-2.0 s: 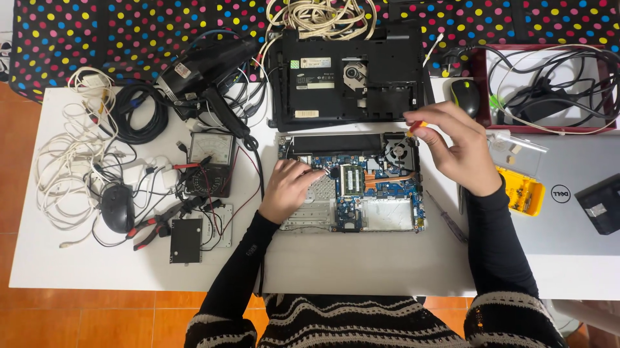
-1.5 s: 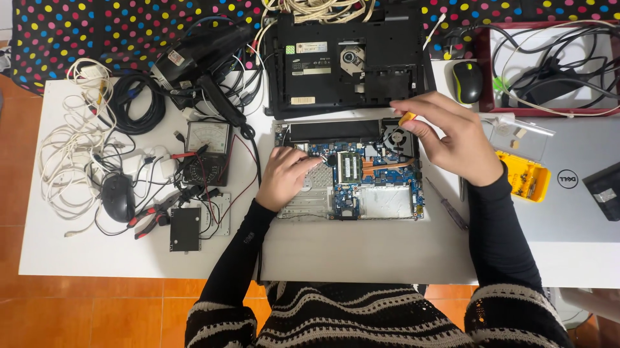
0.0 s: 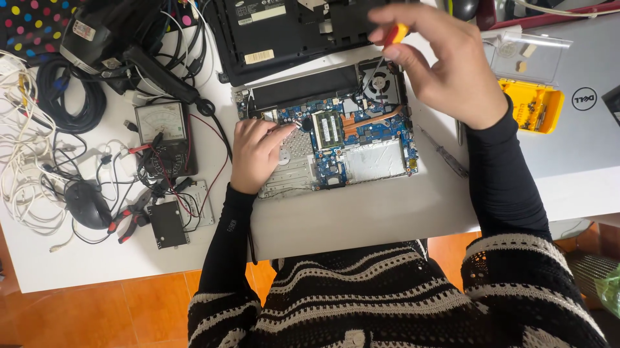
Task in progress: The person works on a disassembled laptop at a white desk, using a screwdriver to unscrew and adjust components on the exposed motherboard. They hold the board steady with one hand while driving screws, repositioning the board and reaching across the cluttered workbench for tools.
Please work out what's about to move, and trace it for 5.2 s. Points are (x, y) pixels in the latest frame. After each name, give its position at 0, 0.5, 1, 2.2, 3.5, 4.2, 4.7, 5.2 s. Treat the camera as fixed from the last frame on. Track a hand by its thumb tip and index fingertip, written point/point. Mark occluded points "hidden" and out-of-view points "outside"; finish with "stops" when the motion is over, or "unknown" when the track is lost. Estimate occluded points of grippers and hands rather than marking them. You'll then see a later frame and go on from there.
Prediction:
right hand: (380, 52)/(378, 16) (373, 68)/(368, 25) (370, 68)/(368, 27) (387, 43)/(374, 16) (410, 27)/(402, 21) (405, 27)/(399, 23) (389, 40)/(390, 22) (375, 43)/(378, 20)

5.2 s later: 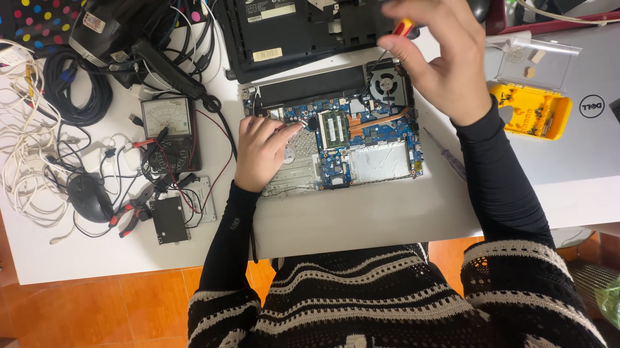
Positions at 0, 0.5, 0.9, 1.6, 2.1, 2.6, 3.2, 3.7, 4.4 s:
right hand: (390, 37)/(395, 13) (381, 46)/(386, 16) (381, 47)/(383, 19) (381, 47)/(381, 18) (384, 39)/(387, 9) (382, 41)/(388, 12) (385, 43)/(399, 18) (391, 38)/(405, 6) (416, 46)/(432, 10)

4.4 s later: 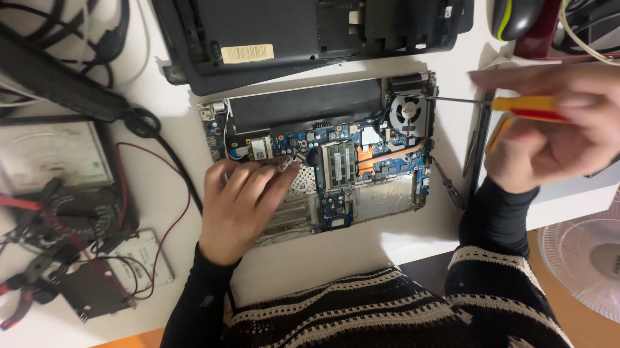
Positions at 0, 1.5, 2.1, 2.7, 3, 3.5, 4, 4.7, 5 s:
red and yellow screwdriver: (499, 103) (550, 148) (538, 108) (516, 59) (526, 56) (507, 65) (508, 68) (504, 73) (502, 71)
left hand: (279, 183)/(293, 161) (276, 182)/(291, 158) (275, 183)/(289, 160) (282, 171)/(291, 154) (269, 164)/(292, 151) (267, 166)/(292, 152) (266, 157)/(291, 147) (270, 156)/(289, 147) (278, 155)/(287, 144)
right hand: (513, 134)/(562, 92) (610, 170)/(598, 133) (565, 111)/(541, 105) (538, 51)/(554, 37) (516, 65)/(601, 27) (533, 78)/(580, 45) (515, 83)/(545, 63) (512, 70)/(530, 45) (516, 62)/(522, 49)

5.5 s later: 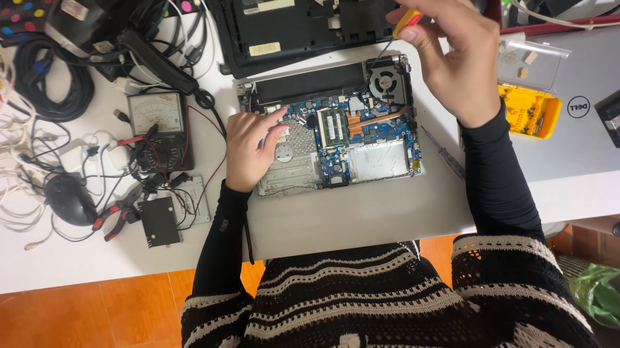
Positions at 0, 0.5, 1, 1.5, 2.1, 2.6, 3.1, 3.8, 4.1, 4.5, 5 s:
red and yellow screwdriver: (398, 30) (398, 44) (430, 39) (410, 138) (406, 141) (404, 143) (408, 140) (403, 137) (402, 142) (390, 153) (382, 135)
left hand: (287, 129)/(284, 113) (284, 130)/(278, 113) (286, 134)/(275, 110) (284, 142)/(274, 117) (281, 142)/(277, 122) (282, 144)/(276, 127) (289, 162)/(265, 150) (288, 162)/(263, 155) (282, 156)/(259, 149) (283, 144)/(267, 145) (296, 143)/(292, 136)
right hand: (405, 30)/(404, 9) (400, 38)/(402, 24) (443, 43)/(450, 22) (442, 146)/(463, 130) (432, 150)/(452, 139) (430, 153)/(450, 138) (436, 142)/(449, 134) (433, 135)/(442, 127) (430, 139)/(438, 134) (420, 166)/(438, 147) (407, 135)/(428, 125)

